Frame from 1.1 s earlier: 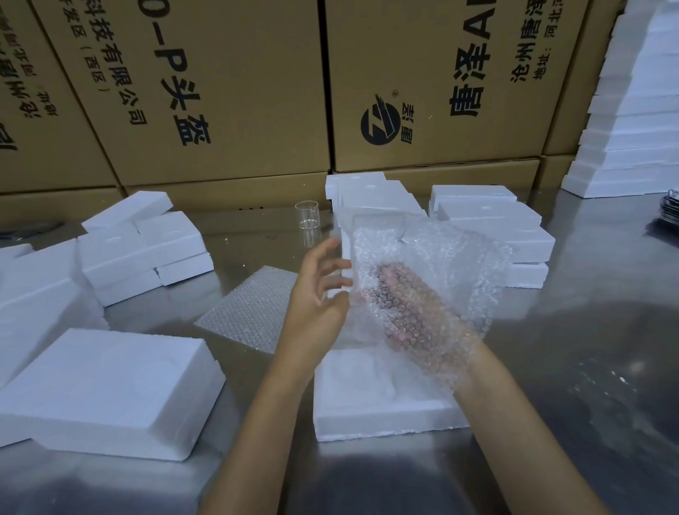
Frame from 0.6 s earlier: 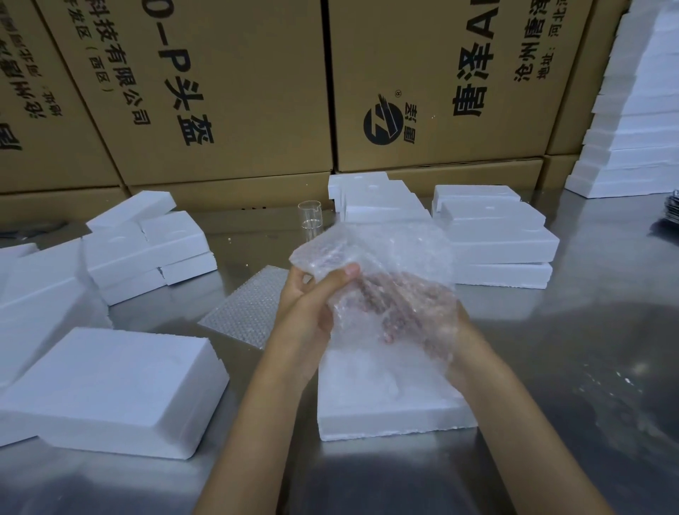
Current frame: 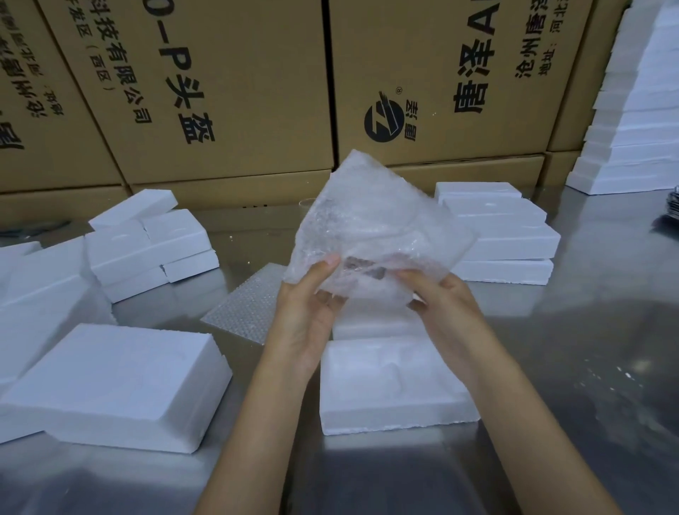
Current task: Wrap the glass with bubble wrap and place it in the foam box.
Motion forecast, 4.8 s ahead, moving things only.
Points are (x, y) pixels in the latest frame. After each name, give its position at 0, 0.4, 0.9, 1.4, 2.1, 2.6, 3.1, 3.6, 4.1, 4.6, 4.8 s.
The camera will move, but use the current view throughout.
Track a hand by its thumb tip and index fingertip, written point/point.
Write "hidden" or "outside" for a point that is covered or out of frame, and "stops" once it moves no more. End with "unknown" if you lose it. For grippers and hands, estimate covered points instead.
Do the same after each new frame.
glass in bubble wrap: (373, 234) (394, 253) (375, 270) (362, 297) (365, 296) (363, 300) (377, 289) (392, 318) (379, 349) (367, 353) (368, 351)
left hand: (342, 259)/(337, 244) (376, 303)/(350, 260) (364, 283)/(358, 264) (353, 286)/(365, 281) (364, 295)/(369, 294) (360, 287)/(367, 295) (383, 303)/(366, 285) (408, 351)/(390, 302) (386, 389)/(370, 329) (379, 386)/(362, 334) (375, 379)/(364, 331)
right hand: (393, 267)/(386, 258) (421, 254)/(419, 255) (390, 264)/(408, 266) (360, 317)/(365, 297) (373, 317)/(361, 293) (376, 292)/(364, 301) (400, 280)/(400, 276) (425, 319)/(421, 308) (407, 354)/(401, 340) (391, 353)/(390, 345) (389, 348)/(392, 347)

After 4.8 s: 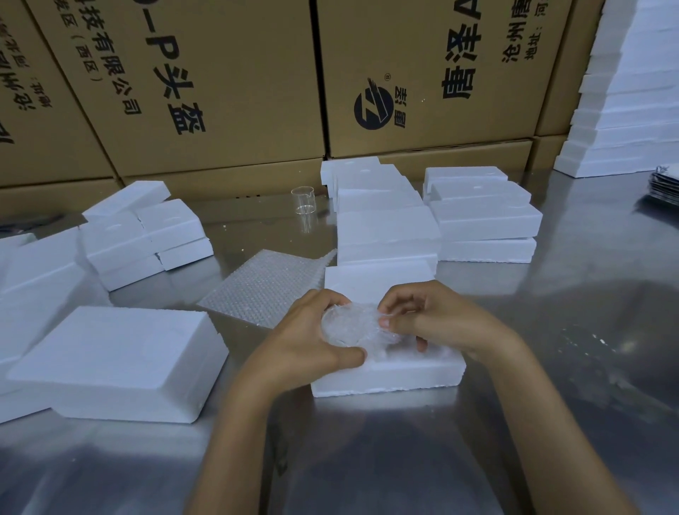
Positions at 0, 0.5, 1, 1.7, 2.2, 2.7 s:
white foam box base: (388, 356) (388, 356) (388, 356) (388, 356) (386, 363) (396, 302)
white foam box lid: (373, 280) (373, 280) (380, 281) (387, 325) (386, 318) (395, 266)
left hand: (364, 350)/(353, 306) (371, 354)/(355, 310) (323, 274)/(326, 266) (328, 286)/(318, 274) (331, 287)/(322, 299) (351, 243)/(343, 259)
right hand: (377, 322)/(380, 321) (382, 323)/(379, 314) (425, 276)/(432, 265) (431, 275)/(449, 281) (430, 280)/(443, 291) (429, 235)/(442, 249)

